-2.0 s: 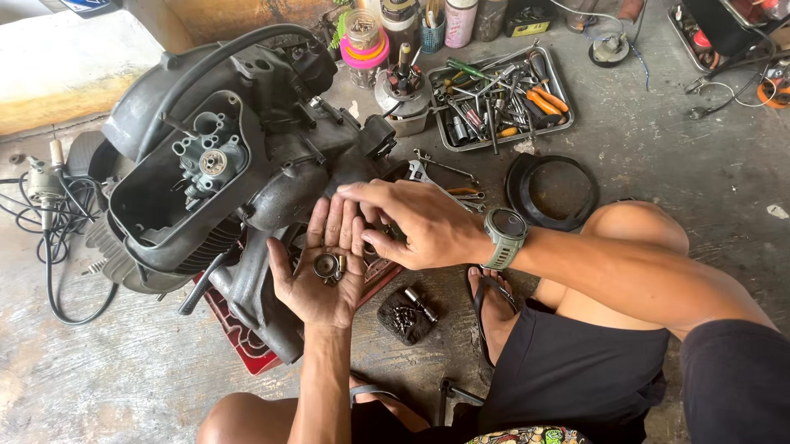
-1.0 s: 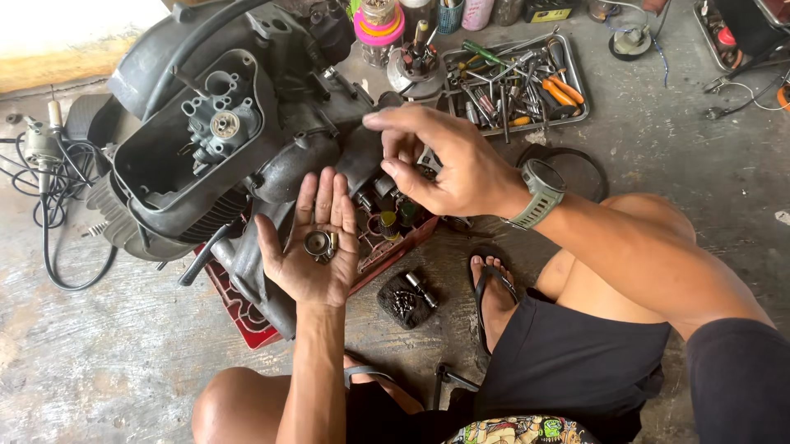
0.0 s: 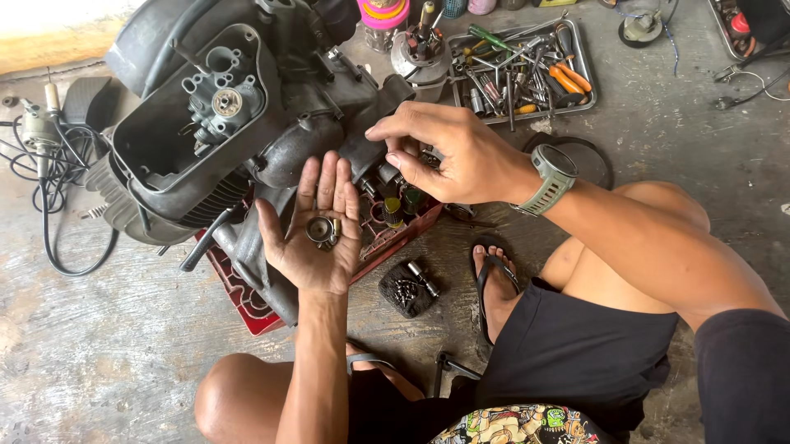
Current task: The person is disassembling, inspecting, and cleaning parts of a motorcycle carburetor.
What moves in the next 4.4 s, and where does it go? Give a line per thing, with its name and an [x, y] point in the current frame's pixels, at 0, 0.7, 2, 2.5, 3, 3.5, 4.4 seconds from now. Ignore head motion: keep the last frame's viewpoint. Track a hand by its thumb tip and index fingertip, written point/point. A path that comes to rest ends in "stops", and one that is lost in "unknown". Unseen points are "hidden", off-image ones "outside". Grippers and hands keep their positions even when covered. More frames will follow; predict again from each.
round metal carburetor cap with small parts: [323, 231] [289, 243] [229, 303] [243, 296] [275, 290] [426, 214] [497, 123]
metal T-handle socket wrench: hidden [340, 253] hidden hidden [330, 263] [515, 165] [534, 91]
left hand: [257, 205]/[313, 163] [214, 220]/[274, 171] [150, 301]/[198, 240] [163, 295]/[217, 232] [194, 276]/[252, 217] [369, 174]/[430, 141] [468, 99]/[504, 84]
right hand: [392, 152]/[367, 136] [383, 159]/[366, 157] [321, 256]/[318, 248] [308, 258]/[305, 250] [339, 262]/[334, 251] [526, 169]/[516, 163] [540, 87]/[547, 77]

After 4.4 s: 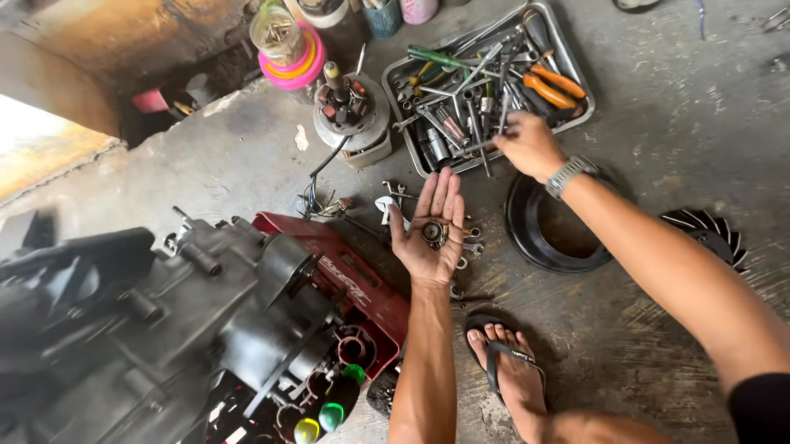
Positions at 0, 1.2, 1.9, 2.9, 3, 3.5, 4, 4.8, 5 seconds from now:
round metal carburetor cap with small parts: [433, 232] [400, 216] [367, 213] [352, 331] [334, 355] outside outside outside outside
long screwdriver with black and yellow handle: [337, 86] [337, 86] [347, 79] [343, 125] [328, 147] [197, 173] [231, 223] [197, 228] [166, 237]
metal T-handle socket wrench: [486, 143] [398, 124] hidden hidden hidden hidden hidden hidden hidden
left hand: [389, 207]/[434, 176] [352, 202]/[378, 161] [316, 201]/[343, 161] [296, 304]/[331, 260] [268, 327]/[309, 277] [153, 439]/[220, 366] outside outside outside
right hand: [493, 140]/[500, 122] [407, 114]/[403, 98] [336, 85]/[323, 67] [296, 209]/[289, 179] [271, 254]/[256, 214] [81, 421]/[67, 406] outside outside outside

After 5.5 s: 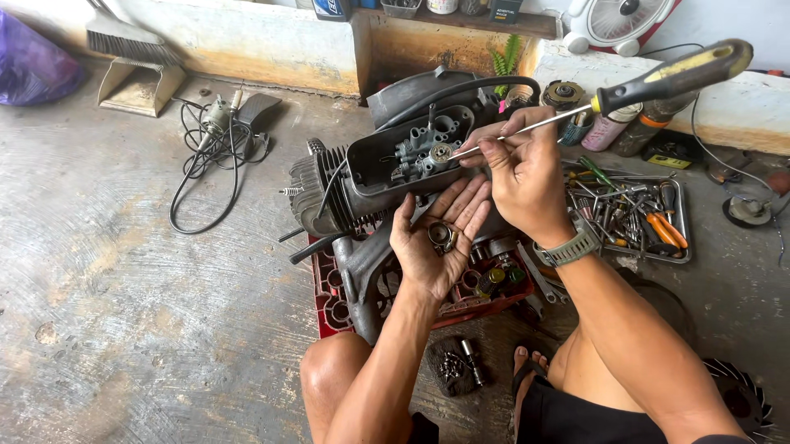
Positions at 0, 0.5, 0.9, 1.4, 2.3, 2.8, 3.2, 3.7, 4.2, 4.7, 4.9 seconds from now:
long screwdriver with black and yellow handle: [605, 101] [601, 132] [600, 173] [584, 205] [589, 200] [571, 218] [592, 184] [585, 89] [577, 79] [576, 69] [575, 66]
right hand: [491, 135]/[509, 130] [482, 146]/[501, 144] [480, 158]/[499, 159] [471, 170]/[485, 170] [471, 164]/[488, 172] [470, 164]/[476, 178] [481, 157]/[496, 160] [476, 125]/[491, 120] [471, 123]/[489, 117] [472, 121]/[491, 113] [473, 122]/[492, 111]

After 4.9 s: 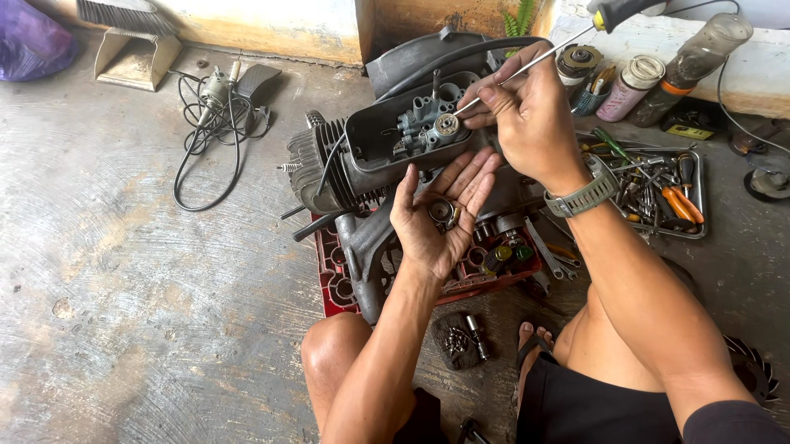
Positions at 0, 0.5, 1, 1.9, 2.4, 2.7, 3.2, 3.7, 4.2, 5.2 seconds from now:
round metal carburetor cap with small parts: [442, 212] [442, 211] [443, 211] [444, 211] [443, 211] [443, 210] [444, 210] [444, 210] [445, 210] [427, 223]
long screwdriver with black and yellow handle: [600, 21] [601, 19] [618, 34] [607, 112] [607, 122] [602, 122] [577, 214] [588, 200] [584, 208] [634, 99]
left hand: [415, 165]/[473, 154] [415, 163]/[474, 152] [414, 163]/[473, 153] [410, 164]/[471, 152] [410, 163]/[470, 150] [411, 163]/[471, 151] [411, 164]/[468, 151] [411, 163]/[470, 150] [411, 164]/[471, 151] [399, 176]/[455, 166]
right hand: [482, 88]/[503, 75] [483, 81]/[505, 75] [491, 89]/[517, 80] [477, 118]/[485, 118] [479, 122]/[490, 126] [476, 123]/[488, 127] [463, 152]/[477, 155] [468, 149]/[478, 148] [468, 147]/[480, 146] [549, 147]/[576, 117]

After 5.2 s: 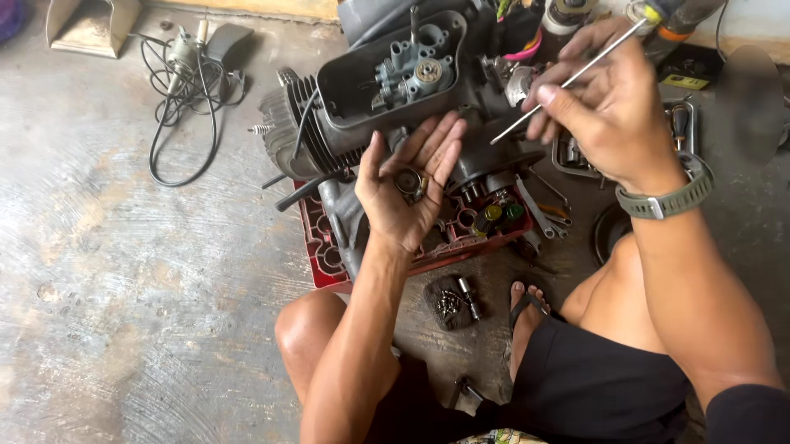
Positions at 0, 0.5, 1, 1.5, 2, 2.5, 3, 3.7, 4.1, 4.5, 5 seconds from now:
round metal carburetor cap with small parts: [410, 184] [406, 193] [412, 197] [423, 202] [417, 202] [417, 201] [416, 204] [415, 206] [410, 194] [414, 185] [417, 181]
long screwdriver with black and yellow handle: [632, 30] [565, 117] [600, 128] [573, 166] [571, 185] [536, 215] [511, 230] [506, 229] [498, 233] stops
left hand: [377, 133]/[438, 120] [377, 143]/[434, 132] [384, 148]/[440, 135] [398, 155]/[452, 146] [387, 156]/[443, 143] [388, 153]/[443, 141] [386, 156]/[443, 143] [384, 158]/[441, 143] [380, 144]/[435, 129] [383, 134]/[441, 118] [384, 127]/[445, 112]
right hand: [539, 92]/[568, 55] [509, 154]/[512, 141] [567, 132]/[566, 136] [552, 181]/[558, 175] [552, 199]/[552, 190] [528, 232]/[529, 212] [514, 235]/[509, 225] [500, 233]/[510, 208] [499, 116]/[494, 104] [431, 78]/[418, 53] [438, 77]/[406, 69]

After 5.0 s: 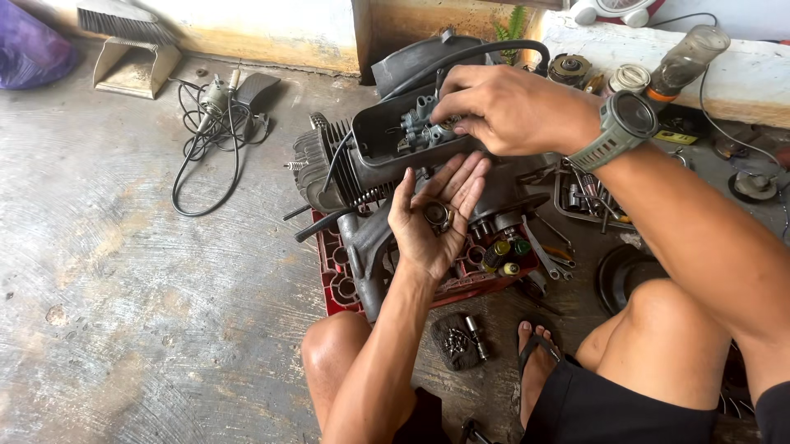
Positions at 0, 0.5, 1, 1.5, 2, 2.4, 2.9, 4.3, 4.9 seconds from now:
right hand: [460, 128]/[433, 121] [451, 130]/[445, 121] [452, 130]/[439, 116] [443, 123]/[445, 120] [443, 126]/[449, 121] [444, 128]/[456, 121] [451, 129]/[446, 119] stops

